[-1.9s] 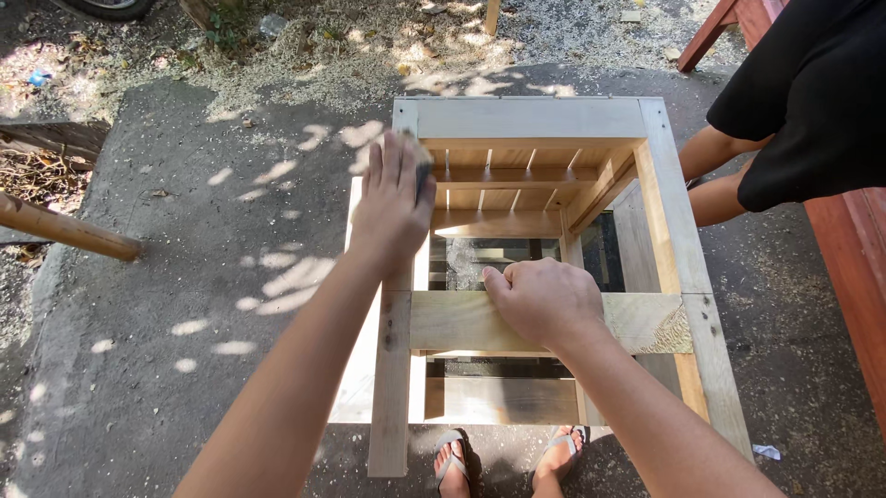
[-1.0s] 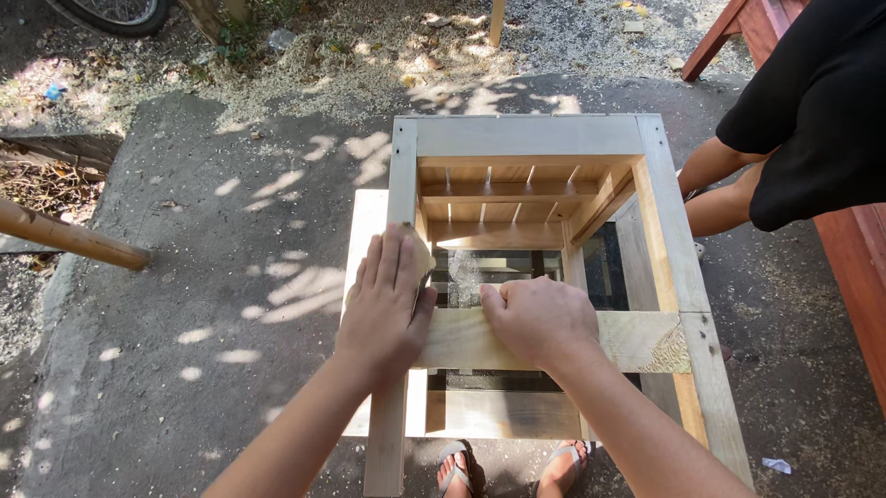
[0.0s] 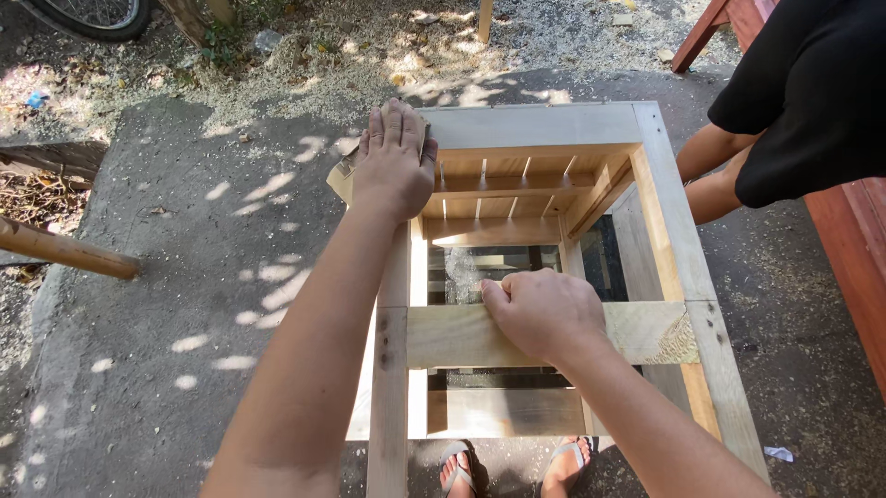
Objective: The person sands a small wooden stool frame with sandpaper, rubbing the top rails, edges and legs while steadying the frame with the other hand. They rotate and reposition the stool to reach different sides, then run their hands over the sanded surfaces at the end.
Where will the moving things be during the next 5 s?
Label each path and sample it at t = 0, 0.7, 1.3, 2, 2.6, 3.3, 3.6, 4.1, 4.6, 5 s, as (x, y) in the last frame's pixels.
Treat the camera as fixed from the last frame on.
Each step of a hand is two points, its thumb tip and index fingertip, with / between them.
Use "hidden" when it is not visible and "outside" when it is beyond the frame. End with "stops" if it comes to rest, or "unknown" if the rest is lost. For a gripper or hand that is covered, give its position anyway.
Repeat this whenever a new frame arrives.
sandpaper sheet, dark grit with tan back: (377, 166) (369, 227) (397, 203) (379, 169) (377, 187) (400, 181) (380, 297) (383, 223) (374, 259) (357, 365)
left hand: (429, 137)/(406, 103) (429, 232)/(421, 200) (421, 214)/(396, 169) (425, 150)/(395, 112) (427, 174)/(400, 133) (425, 183)/(399, 145) (415, 312)/(391, 263) (419, 218)/(391, 178) (407, 252)/(372, 212) (396, 377)/(360, 327)
right hand: (488, 283)/(506, 311) (481, 283)/(504, 307) (481, 278)/(501, 305) (479, 284)/(500, 315) (479, 278)/(499, 308) (480, 275)/(499, 300) (477, 270)/(491, 284) (475, 265)/(493, 283) (452, 262)/(471, 256) (442, 256)/(466, 263)

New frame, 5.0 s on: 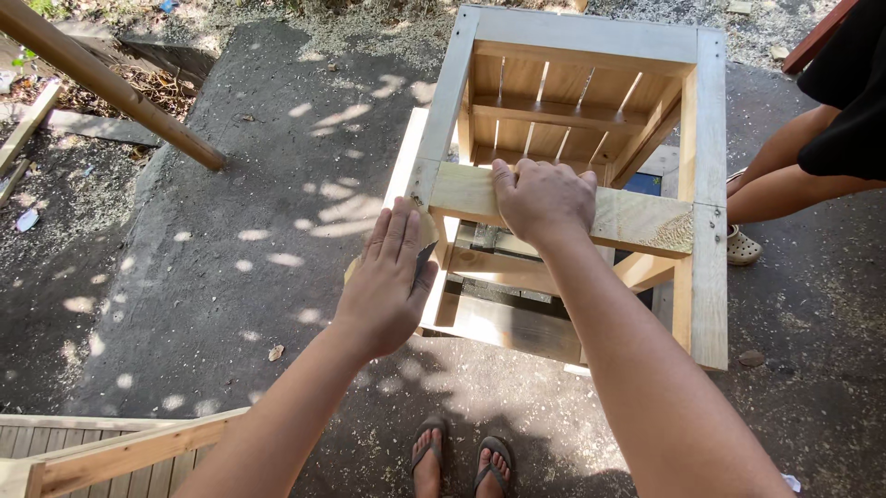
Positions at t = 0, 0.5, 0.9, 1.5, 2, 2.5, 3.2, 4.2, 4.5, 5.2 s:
sandpaper sheet, dark grit with tan back: (397, 246) (391, 253) (456, 154) (432, 152) (457, 169) (404, 266) (411, 229) (418, 275) (445, 266) (401, 268)
left hand: (430, 265)/(407, 214) (452, 266)/(437, 209) (483, 164)/(460, 119) (496, 162)/(477, 116) (482, 177)/(458, 134) (449, 294)/(433, 237) (464, 246)/(446, 193) (419, 260)/(432, 225) (476, 268)/(437, 202) (483, 246)/(460, 196)
right hand: (498, 162)/(520, 183) (515, 163)/(535, 188) (522, 169)/(541, 192) (523, 170)/(543, 196) (524, 171)/(545, 193) (523, 173)/(541, 198) (520, 173)/(540, 195) (522, 174)/(542, 198) stops

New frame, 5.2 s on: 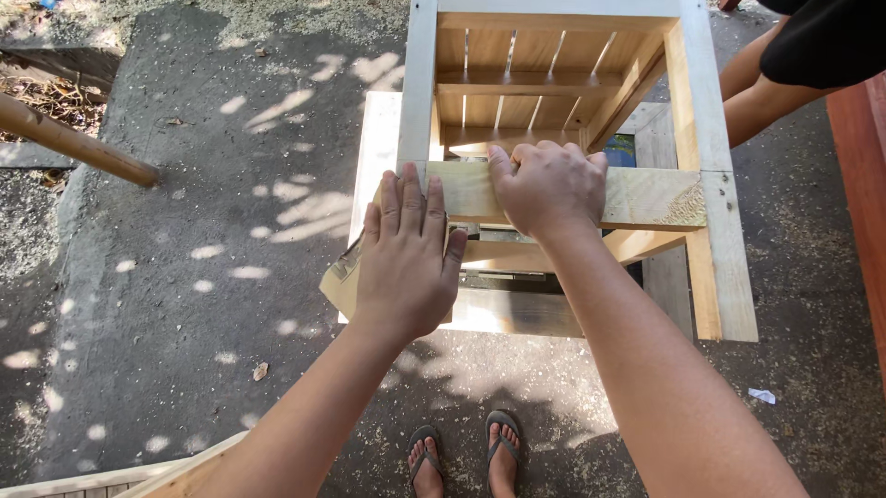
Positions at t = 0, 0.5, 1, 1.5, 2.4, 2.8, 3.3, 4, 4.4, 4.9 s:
sandpaper sheet, dark grit with tan back: (377, 271) (379, 271) (408, 245) (378, 189) (411, 265) (391, 139) (424, 245) (529, 272) (433, 285) (427, 296)
left hand: (460, 233)/(427, 182) (452, 223)/(406, 175) (428, 233)/(413, 191) (454, 128)/(421, 87) (444, 253)/(417, 202) (463, 71)/(431, 33) (444, 247)/(446, 211) (442, 215)/(428, 186) (426, 199)/(412, 167) (423, 183)/(414, 151)
right hand: (497, 148)/(518, 170) (494, 148)/(518, 170) (493, 147)/(517, 172) (491, 147)/(514, 168) (497, 151)/(519, 177) (502, 153)/(524, 174) (496, 162)/(501, 159) (558, 252)/(542, 262) (443, 234)/(417, 236) (423, 230)/(419, 232)

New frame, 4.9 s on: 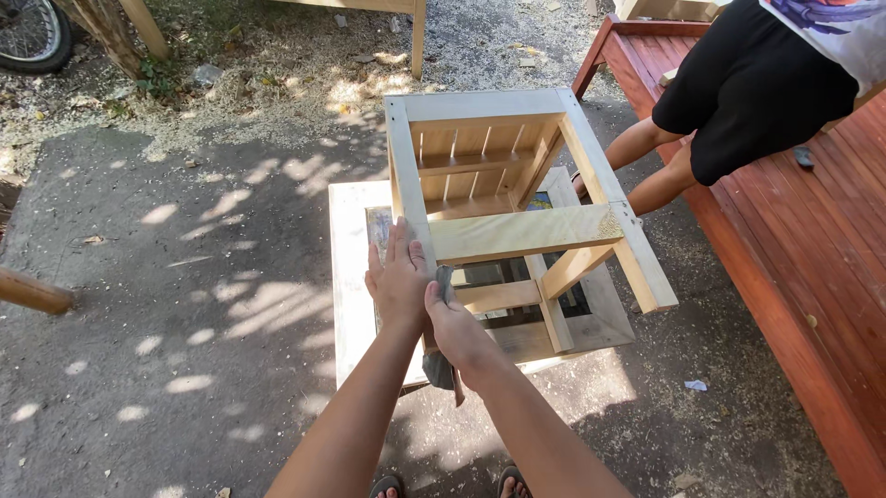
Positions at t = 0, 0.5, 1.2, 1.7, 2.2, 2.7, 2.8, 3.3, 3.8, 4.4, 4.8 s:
sandpaper sheet, dark grit with tan back: (440, 339) (429, 336) (417, 340) (413, 328) (404, 312) (406, 347) (401, 326) (410, 339) (423, 361) (429, 364) (431, 366)
left hand: (416, 242)/(401, 218) (416, 233)/(402, 206) (415, 227)/(401, 200) (410, 225)/(396, 196) (403, 217)/(388, 190) stops
right hand: (431, 277)/(417, 285) (432, 291)/(420, 300) (417, 297)/(432, 290) (394, 332)/(426, 285) (391, 331)/(419, 282) (390, 355)/(412, 296) (392, 348)/(416, 294) (395, 350)/(410, 295) (432, 327)/(411, 333) (441, 318)/(419, 320) (442, 317)/(421, 314)

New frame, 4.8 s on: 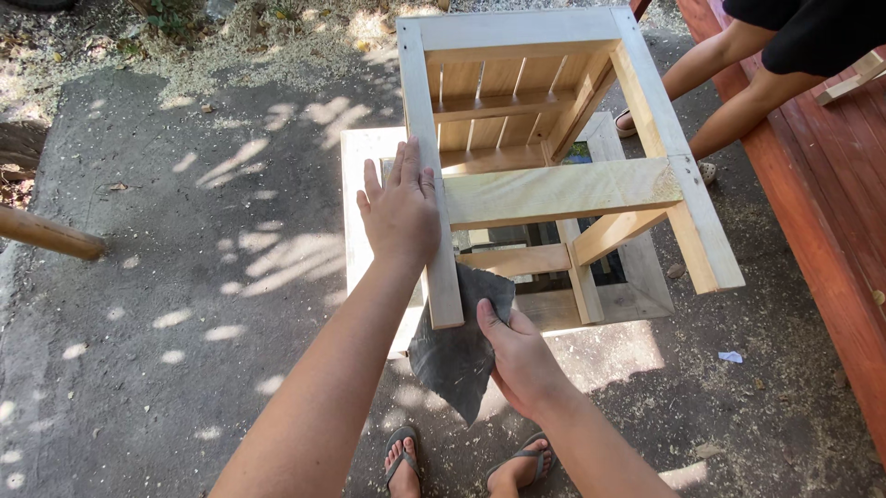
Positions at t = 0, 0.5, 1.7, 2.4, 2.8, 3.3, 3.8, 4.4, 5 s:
sandpaper sheet, dark grit with tan back: (461, 343) (430, 336) (452, 327) (570, 211) (536, 201) (518, 172) (450, 136) (453, 133) (475, 155)
left hand: (428, 171)/(412, 138) (427, 171)/(409, 140) (427, 170)/(412, 140) (432, 171)/(415, 144) (438, 172)/(422, 141) (422, 128)/(400, 101) (421, 110)/(398, 86) (424, 92)/(406, 75) (438, 107)/(418, 90)
right hand: (474, 288)/(450, 283) (454, 281)/(430, 272) (451, 243)/(427, 260) (500, 201)/(511, 148) (480, 211)/(487, 167) (465, 119)/(469, 116) (434, 139)/(419, 154) (452, 161)/(439, 149) (479, 179)/(447, 165)

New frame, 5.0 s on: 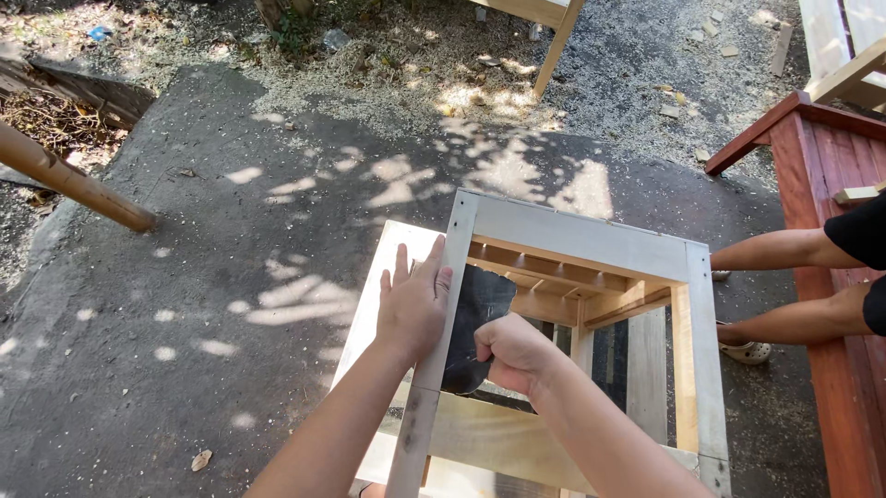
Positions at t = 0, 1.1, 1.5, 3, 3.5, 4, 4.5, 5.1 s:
sandpaper sheet, dark grit with tan back: (475, 321) (480, 329) (474, 333) (478, 294) (472, 324) (471, 302) (502, 283) (426, 329)
left hand: (448, 271)/(438, 239) (454, 272)/(442, 239) (456, 269)/(444, 236) (457, 275)/(445, 244) (454, 269)/(444, 239) (452, 266)/(444, 236) (419, 212)/(442, 207) (453, 359)/(441, 296)
right hand: (469, 349)/(444, 319) (472, 367)/(439, 340) (465, 373)/(446, 350) (470, 309)/(458, 291) (465, 341)/(445, 311) (461, 313)/(446, 297) (535, 308)/(520, 276) (522, 357)/(522, 349)

